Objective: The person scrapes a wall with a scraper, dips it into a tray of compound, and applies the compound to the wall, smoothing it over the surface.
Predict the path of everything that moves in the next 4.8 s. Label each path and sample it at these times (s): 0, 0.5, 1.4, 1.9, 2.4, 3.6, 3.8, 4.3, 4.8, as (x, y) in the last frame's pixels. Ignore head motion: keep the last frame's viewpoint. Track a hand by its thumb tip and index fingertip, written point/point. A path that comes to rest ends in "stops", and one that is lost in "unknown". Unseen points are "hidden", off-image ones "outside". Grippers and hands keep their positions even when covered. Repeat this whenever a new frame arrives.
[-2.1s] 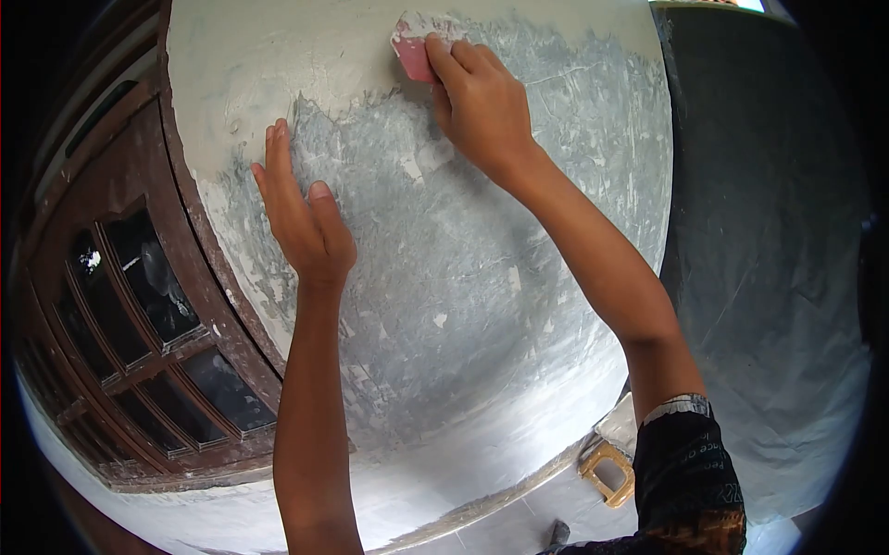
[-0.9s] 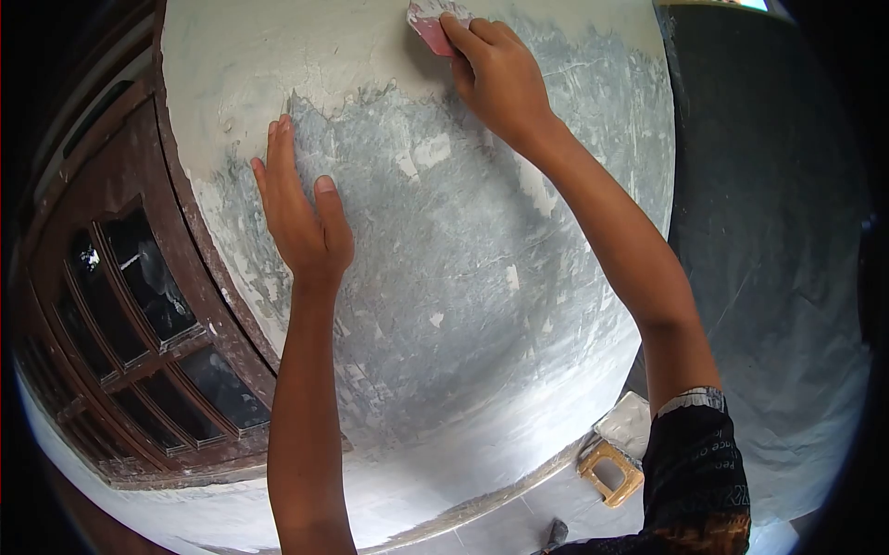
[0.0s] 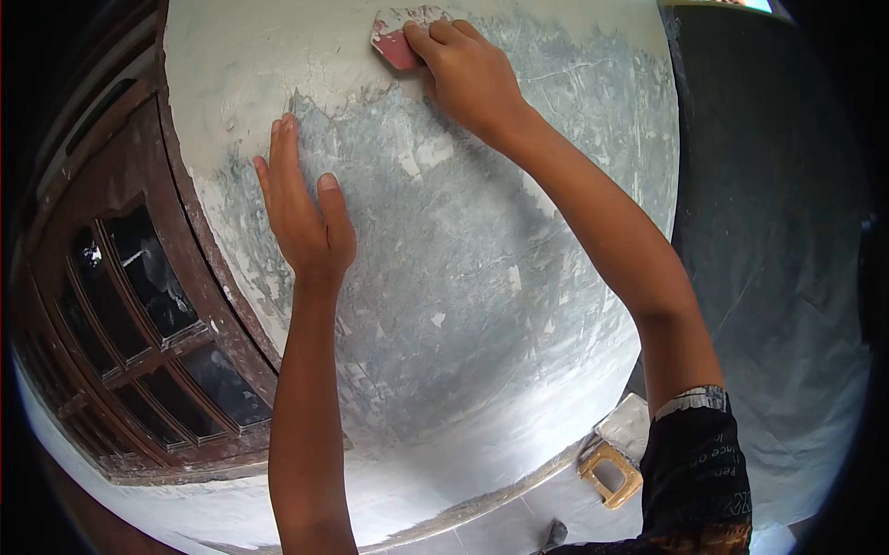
pink plastic scraper: (403, 35) (398, 39) (383, 70) (419, 30) (404, 148) (418, 177) (447, 44) (497, 268) (645, 301)
left hand: (319, 174)/(292, 119) (315, 175)/(288, 120) (317, 174)/(286, 122) (318, 173)/(287, 121) (321, 174)/(289, 121) (319, 174)/(290, 120) (319, 174)/(292, 120) (341, 188)/(311, 135) (607, 291)/(594, 251)
right hand: (433, 68)/(416, 40) (426, 77)/(407, 43) (413, 100)/(392, 68) (447, 69)/(428, 36) (438, 184)/(407, 142) (450, 196)/(427, 160) (469, 85)/(455, 52) (517, 298)/(503, 290) (651, 308)/(642, 309)

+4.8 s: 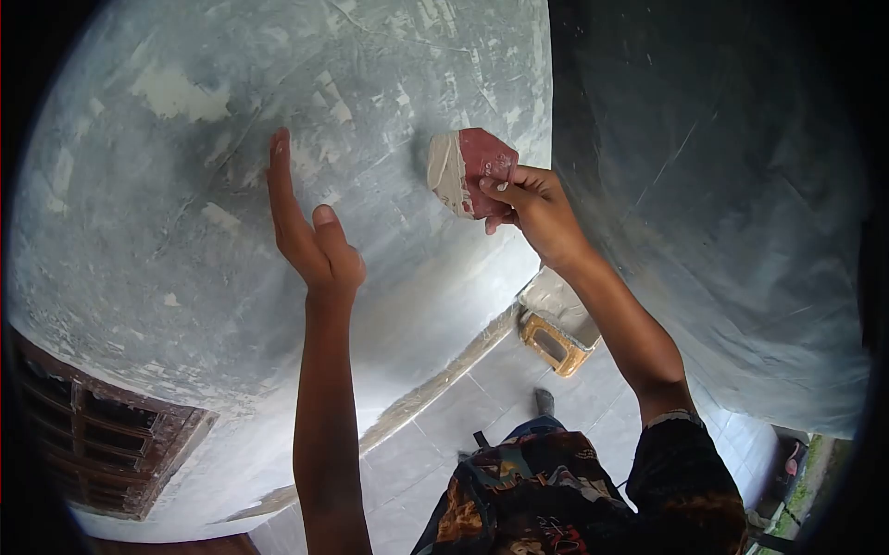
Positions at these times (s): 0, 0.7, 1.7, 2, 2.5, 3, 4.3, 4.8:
pink plastic scraper: (471, 172) (573, 280) (559, 325) (545, 373) (556, 324) (541, 309) (567, 319) (577, 325)
left hand: (318, 199)/(286, 136) (553, 252)/(543, 234) (526, 304)/(517, 292) (526, 314)/(517, 303) (523, 317)/(513, 307) (524, 318)/(513, 309) (522, 324)/(513, 315) (519, 324)/(509, 312)
right hand: (483, 183)/(469, 186) (573, 289)/(572, 289) (556, 331)/(557, 334) (545, 374)/(546, 377) (565, 326)/(563, 325) (549, 314)/(548, 312) (573, 321)/(571, 319) (581, 321)/(579, 326)

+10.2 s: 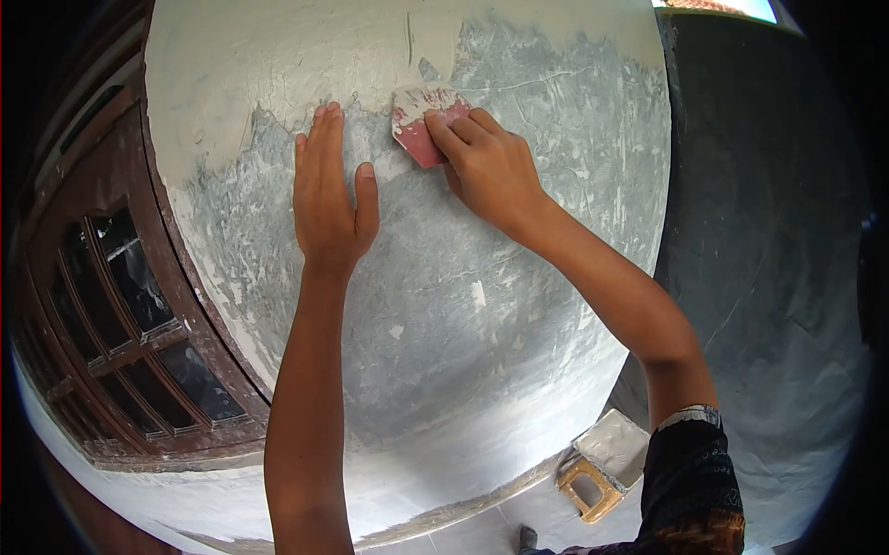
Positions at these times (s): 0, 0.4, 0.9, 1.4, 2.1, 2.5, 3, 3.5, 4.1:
pink plastic scraper: (426, 123) (422, 72) (421, 63) (471, 24) (414, 120) (416, 24) (413, 16) (422, 20) (477, 55)
right hand: (449, 138)/(430, 105) (443, 98)/(427, 71) (441, 92)/(428, 62) (479, 39)/(473, 44) (444, 136)/(424, 102) (443, 47)/(427, 18) (441, 43)/(423, 14) (447, 44)/(440, 23) (484, 77)/(476, 85)

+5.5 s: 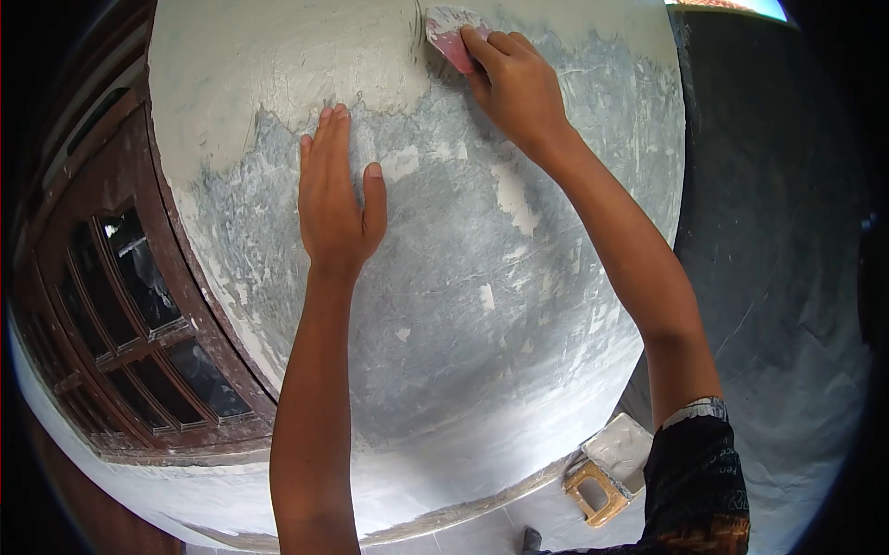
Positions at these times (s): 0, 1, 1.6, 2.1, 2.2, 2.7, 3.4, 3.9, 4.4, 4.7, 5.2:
pink plastic scraper: (454, 36) (445, 134) (455, 31) (461, 21) (462, 59) outside (398, 60) outside (415, 6) (421, 119) (415, 130)
right hand: (474, 67)/(465, 36) (466, 164)/(450, 122) (483, 57)/(469, 27) (484, 58)/(474, 35) (477, 97)/(468, 68) (450, 31)/(447, 15) (426, 84)/(413, 57) (449, 25)/(436, 1) (445, 40)/(425, 6) (450, 129)/(431, 93) (444, 144)/(423, 105)

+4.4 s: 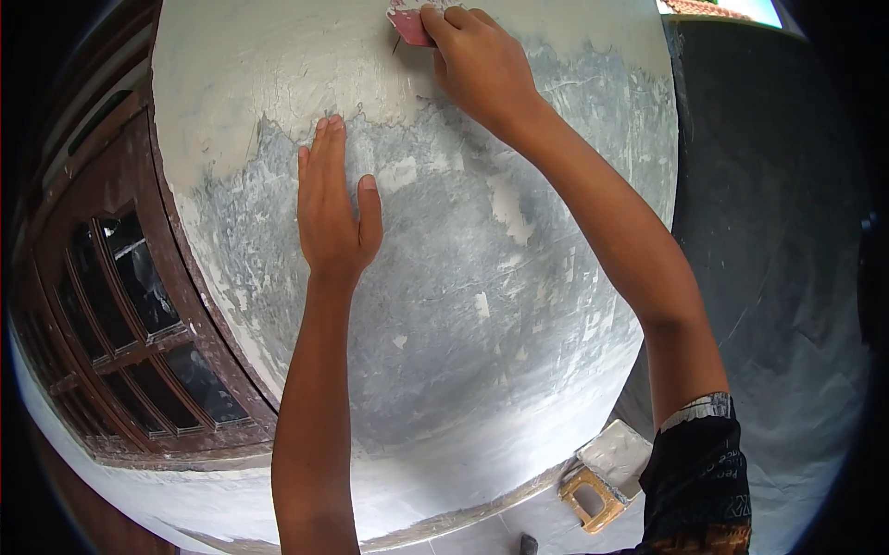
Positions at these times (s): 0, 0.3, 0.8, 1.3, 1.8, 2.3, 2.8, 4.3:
pink plastic scraper: (415, 19) (420, 131) (414, 142) (431, 80) (430, 82) (443, 11) (522, 65) (607, 464)
left hand: (358, 174)/(340, 122) (359, 175)/(338, 123) (358, 174)/(337, 122) (357, 174)/(337, 123) (359, 174)/(339, 123) (361, 174)/(341, 123) (360, 175)/(341, 123) (610, 429)/(605, 416)
right hand: (444, 53)/(426, 20) (448, 141)/(429, 106) (442, 155)/(422, 117) (457, 110)/(441, 73) (452, 114)/(439, 77) (465, 25)/(461, 14) (530, 83)/(523, 89) (609, 472)/(607, 472)

